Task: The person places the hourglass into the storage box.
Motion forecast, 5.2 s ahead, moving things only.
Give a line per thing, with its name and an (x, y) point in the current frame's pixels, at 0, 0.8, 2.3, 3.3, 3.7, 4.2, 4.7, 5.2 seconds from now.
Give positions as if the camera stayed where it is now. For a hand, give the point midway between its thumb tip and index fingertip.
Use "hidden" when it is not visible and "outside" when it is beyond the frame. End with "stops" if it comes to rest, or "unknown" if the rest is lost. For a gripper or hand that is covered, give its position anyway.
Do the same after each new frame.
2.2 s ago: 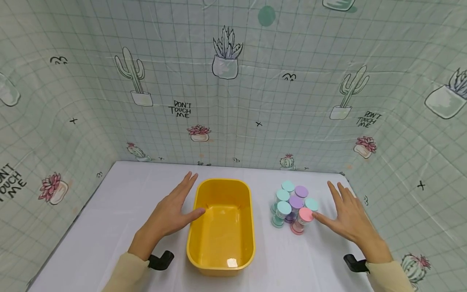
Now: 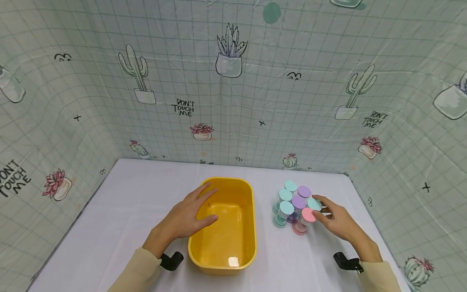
mint green hourglass: (313, 206) (314, 207) (320, 188) (249, 179) (230, 186) (222, 193) (217, 199) (216, 203)
right hand: (311, 202) (312, 206) (322, 180) (251, 172) (232, 182) (225, 189) (217, 195) (216, 199)

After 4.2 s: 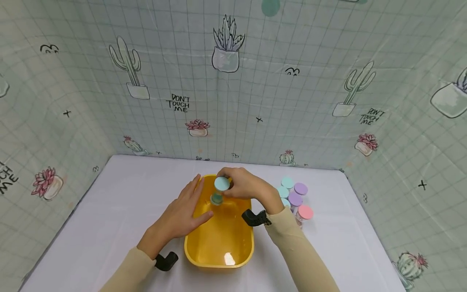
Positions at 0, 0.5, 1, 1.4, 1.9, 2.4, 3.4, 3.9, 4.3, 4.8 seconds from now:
mint green hourglass: (219, 191) (213, 197) (212, 200) stops
pink hourglass: (303, 217) (303, 217) (303, 217) (303, 217) (303, 217) (303, 217) (303, 217) (302, 221) (302, 223) (305, 226)
right hand: (222, 187) (213, 193) (213, 197) (212, 198) (214, 194) (263, 174) (301, 208) (299, 212) (299, 215) (302, 219)

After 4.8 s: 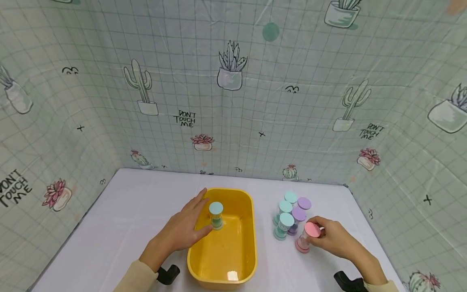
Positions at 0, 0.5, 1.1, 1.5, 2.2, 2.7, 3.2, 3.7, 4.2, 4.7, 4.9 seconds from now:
pink hourglass: (308, 237) (306, 240) (288, 229) (272, 212) (247, 200) (237, 201) (234, 205) (230, 212) stops
right hand: (306, 232) (304, 234) (288, 224) (272, 209) (248, 196) (235, 199) (231, 205) (229, 210) stops

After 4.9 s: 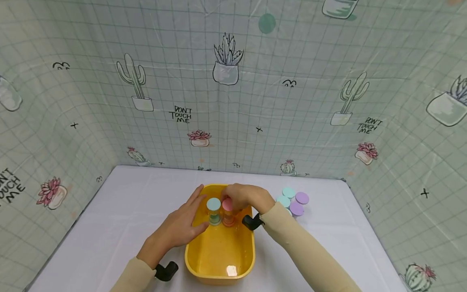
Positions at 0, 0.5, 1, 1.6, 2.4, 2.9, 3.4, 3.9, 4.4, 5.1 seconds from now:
right hand: (227, 209) (228, 209) (229, 207) (228, 201) (263, 184) (288, 183) (300, 188) (304, 196) (300, 197) (298, 199)

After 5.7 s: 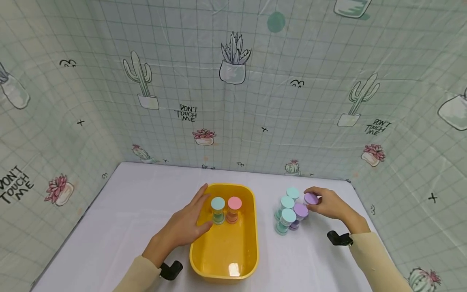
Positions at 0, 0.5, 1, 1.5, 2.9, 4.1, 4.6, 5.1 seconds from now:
purple hourglass: (309, 201) (314, 198) (310, 185) (274, 182) (220, 215) (215, 226) stops
right hand: (305, 200) (312, 193) (309, 179) (273, 177) (220, 214) (214, 225) stops

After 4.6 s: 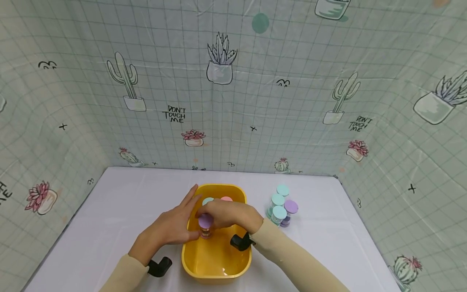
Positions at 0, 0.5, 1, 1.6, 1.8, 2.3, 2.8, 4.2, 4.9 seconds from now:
purple hourglass: (288, 213) (288, 213) (288, 213) (288, 213) (288, 213) (288, 213) (288, 213) (292, 214) (299, 208)
right hand: (205, 226) (208, 224) (210, 218) (279, 193) (289, 195) (290, 204) (287, 208) (290, 209) (296, 204)

